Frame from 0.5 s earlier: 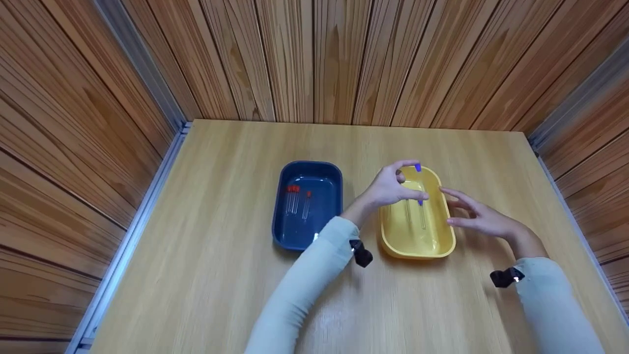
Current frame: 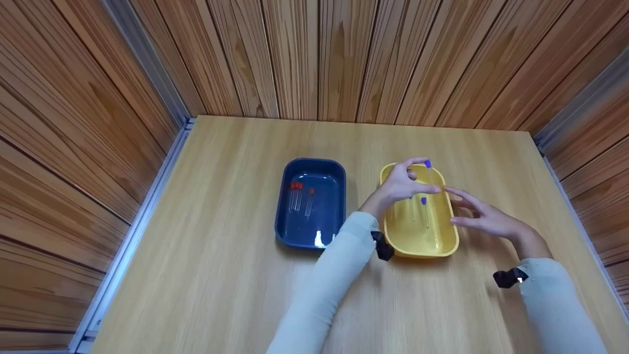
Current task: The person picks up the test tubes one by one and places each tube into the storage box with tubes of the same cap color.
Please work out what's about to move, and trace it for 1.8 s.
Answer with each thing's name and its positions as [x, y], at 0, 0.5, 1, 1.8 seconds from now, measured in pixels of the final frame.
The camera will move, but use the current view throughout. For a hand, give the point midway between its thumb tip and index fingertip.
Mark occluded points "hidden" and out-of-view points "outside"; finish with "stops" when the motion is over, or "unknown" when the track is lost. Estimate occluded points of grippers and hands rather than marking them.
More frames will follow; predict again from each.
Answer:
clear test tube with blue cap: [429, 175] [424, 181] [432, 191] [436, 200]
left hand: [438, 175] [436, 181] [440, 191] [445, 201]

